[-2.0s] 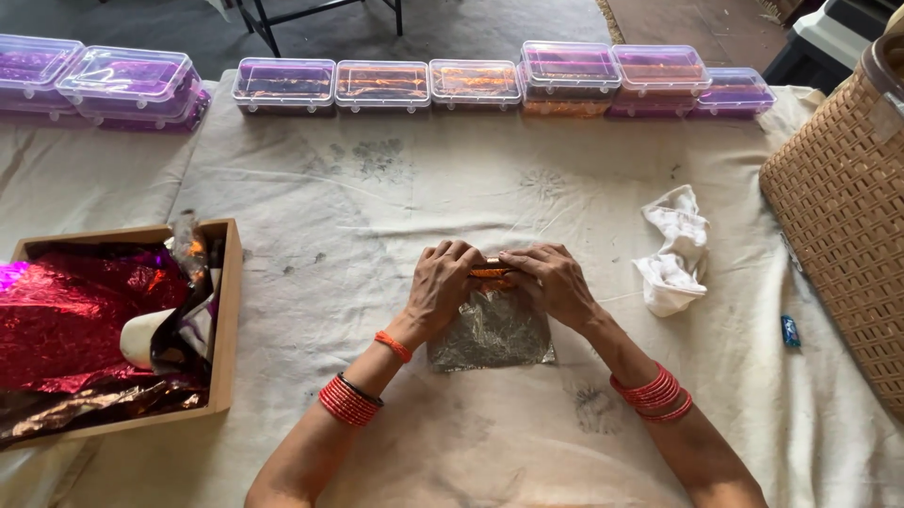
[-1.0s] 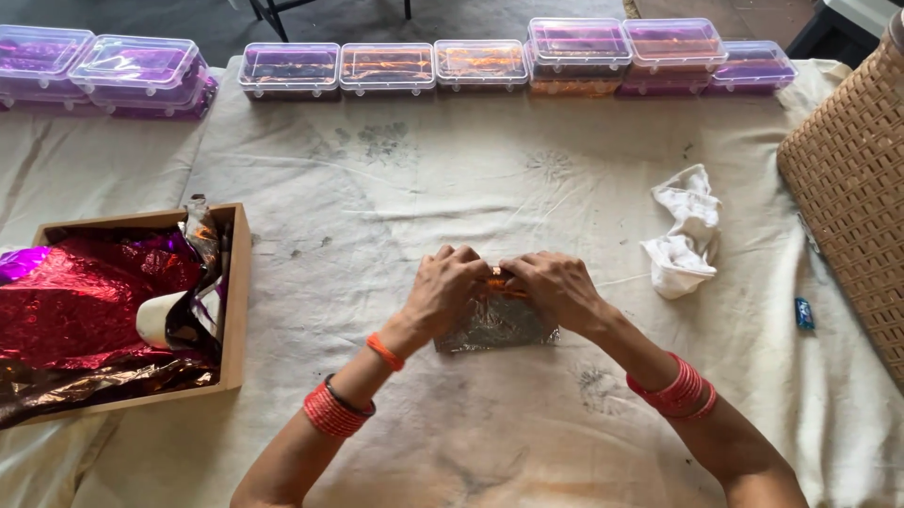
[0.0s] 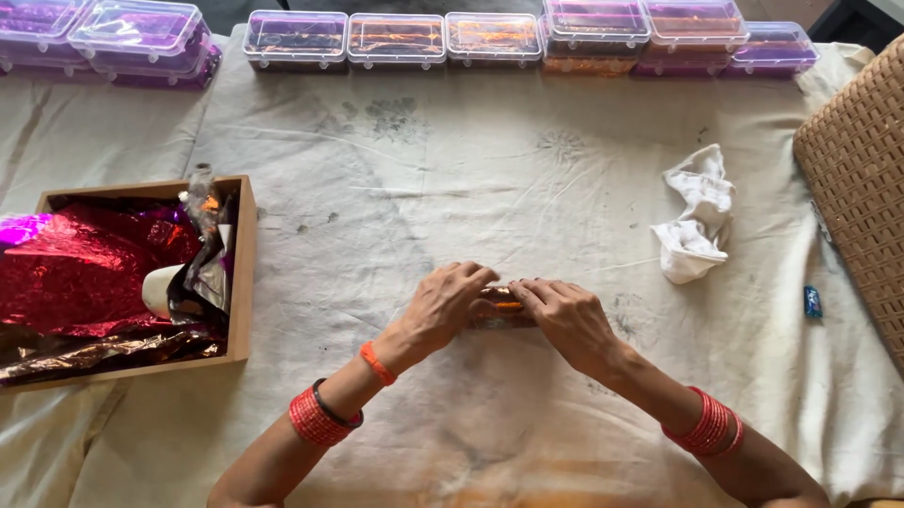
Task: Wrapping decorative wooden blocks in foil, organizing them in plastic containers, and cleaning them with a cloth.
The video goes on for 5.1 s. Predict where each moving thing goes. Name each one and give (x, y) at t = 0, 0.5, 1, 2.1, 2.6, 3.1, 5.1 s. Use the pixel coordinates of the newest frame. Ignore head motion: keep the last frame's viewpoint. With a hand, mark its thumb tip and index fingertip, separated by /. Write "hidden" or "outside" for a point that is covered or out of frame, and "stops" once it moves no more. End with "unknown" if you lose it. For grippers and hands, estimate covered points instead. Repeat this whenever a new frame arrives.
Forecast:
copper foil-wrapped block: (500, 301) (483, 302) (508, 299) (518, 314) (507, 316) (502, 291) (514, 291)
left hand: (490, 302)/(494, 277) (427, 308)/(443, 277) (500, 298)/(500, 271) (504, 333)/(515, 296) (492, 339)/(502, 304) (489, 315)/(490, 279) (484, 301)/(488, 273)
right hand: (536, 307)/(517, 281) (532, 310)/(513, 287) (534, 310)/(519, 287) (532, 329)/(519, 297) (529, 332)/(521, 302) (532, 308)/(535, 282) unknown

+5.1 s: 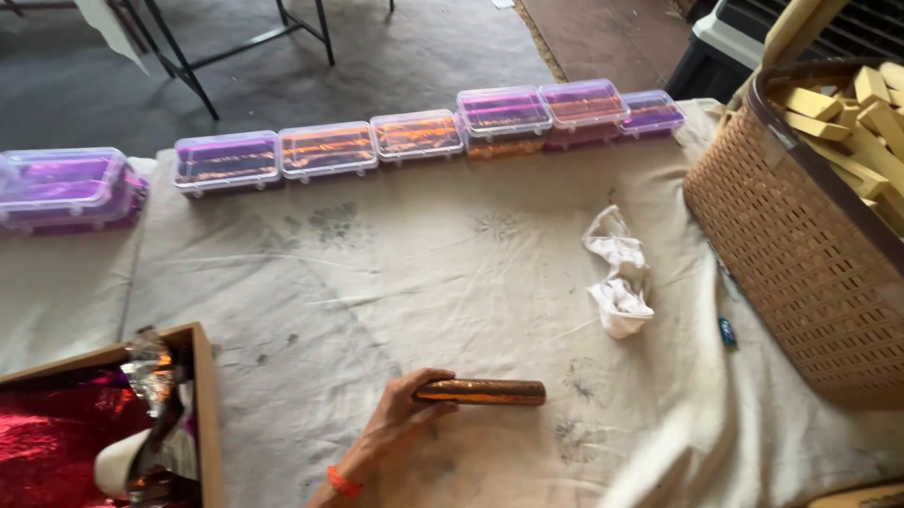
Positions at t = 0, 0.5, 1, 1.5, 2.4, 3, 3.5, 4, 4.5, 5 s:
copper foil-wrapped block: (480, 392) (480, 396) (482, 399) (365, 299) (486, 445) (483, 415) (481, 396) (479, 398) (467, 390) (444, 320)
clear plastic hinged container: hidden hidden hidden (541, 340) (444, 333) (424, 337) (429, 339) (439, 332) (441, 340) (446, 338)
left hand: (453, 409)/(451, 377) (454, 411)/(452, 379) (454, 413)/(453, 382) (339, 340)/(343, 325) (437, 435)/(453, 407) (442, 414)/(453, 395) (440, 402)/(450, 382) (439, 399)/(449, 383) (432, 388)/(443, 383) (424, 310)/(428, 314)

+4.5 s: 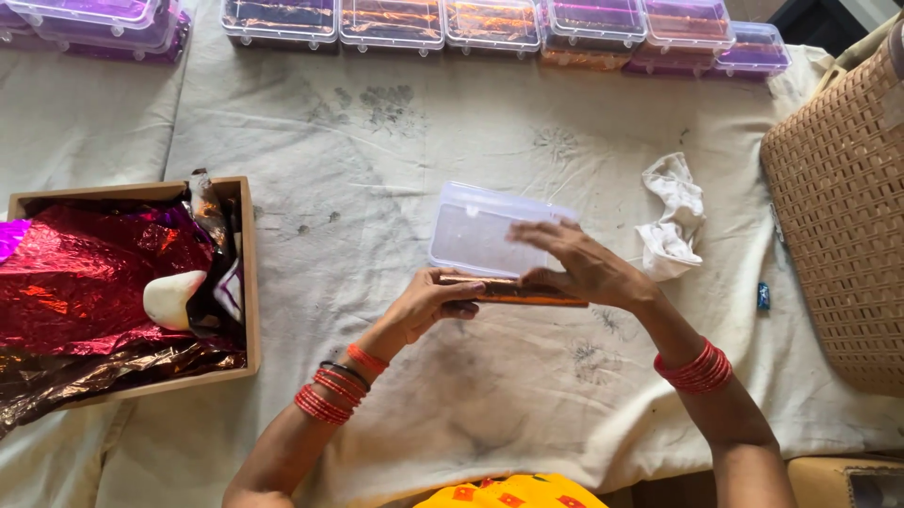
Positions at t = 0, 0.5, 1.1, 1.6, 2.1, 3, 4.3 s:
copper foil-wrapped block: (511, 291) (501, 220) (496, 212) (493, 208) (493, 212) (493, 217) (506, 218)
left hand: (475, 284)/(484, 282) (482, 205)/(483, 213) (479, 197)/(477, 208) (432, 194)/(433, 182) (440, 226)/(437, 183) (438, 230)/(453, 210) (412, 207)/(412, 199)
right hand: (523, 289)/(506, 243) (518, 249)/(507, 206) (507, 228)/(504, 202) (502, 224)/(502, 201) (506, 218)/(504, 202) (512, 220)/(498, 203) (571, 262)/(577, 249)

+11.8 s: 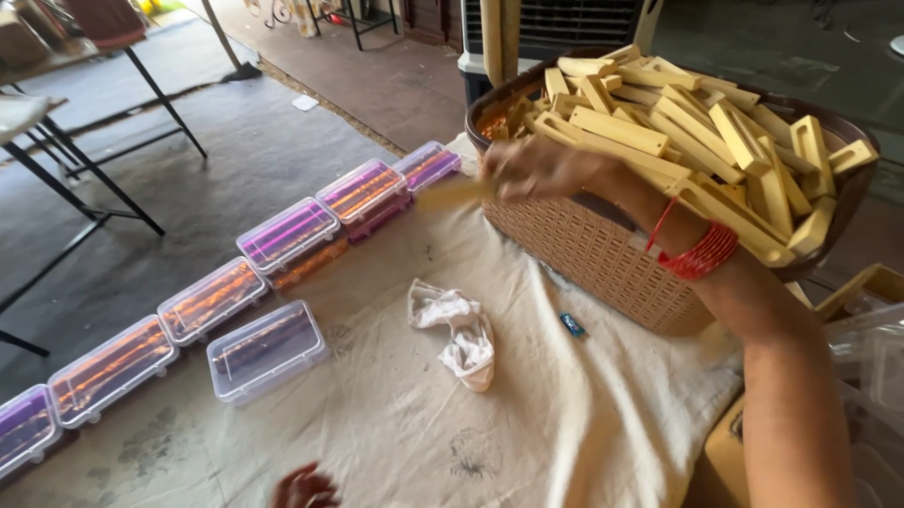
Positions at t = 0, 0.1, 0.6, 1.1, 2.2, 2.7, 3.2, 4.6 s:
slotted wooden block: (455, 193) (446, 264) (455, 373) (460, 373) (461, 370) (383, 374) (407, 374) (404, 372)
long wooden block: hidden hidden hidden hidden (657, 9) (440, 389) (412, 439) (419, 429)
left hand: (314, 468)/(329, 455) (339, 447)/(349, 430) (469, 417)/(454, 375) (468, 419)/(456, 379) (462, 413)/(457, 377) (378, 382)/(372, 362) (417, 392)/(392, 358) (419, 389)/(394, 358)
right hand: (503, 197)/(491, 190) (490, 267)/(474, 261) (562, 147)/(549, 143) (579, 173)/(590, 150) outside (448, 327)/(436, 317) (515, 130)/(511, 135) (563, 144)/(527, 120)

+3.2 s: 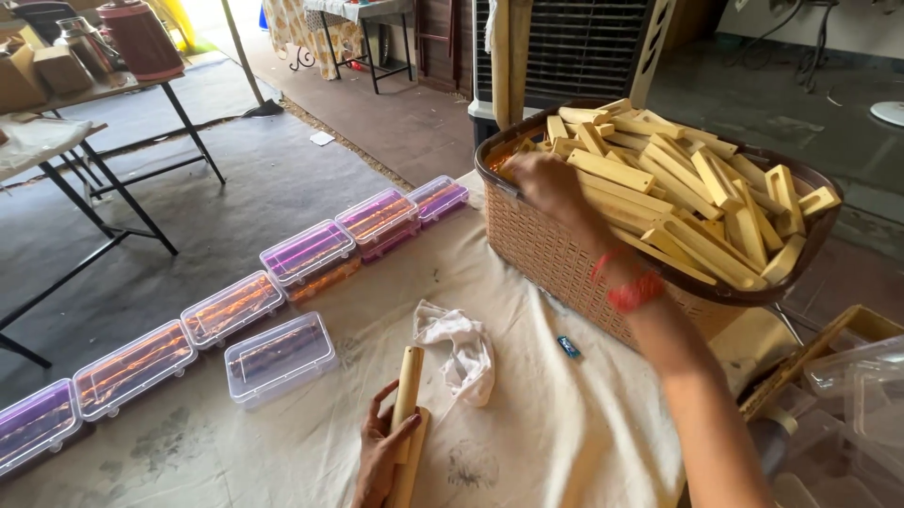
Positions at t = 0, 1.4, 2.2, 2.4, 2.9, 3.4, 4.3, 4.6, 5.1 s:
grooved wooden block: hidden hidden hidden hidden (558, 144) (560, 112) (515, 158) stops
pale wooden block: hidden hidden hidden hidden hidden hidden hidden (589, 102) (543, 129)
right hand: (516, 173)/(513, 178) (560, 187)/(528, 165) (588, 184)/(525, 175) (581, 190)/(522, 180) (573, 136)/(567, 120) (578, 112)/(579, 103) (554, 182)/(548, 155) (570, 112)/(593, 91) (542, 130)/(562, 98)

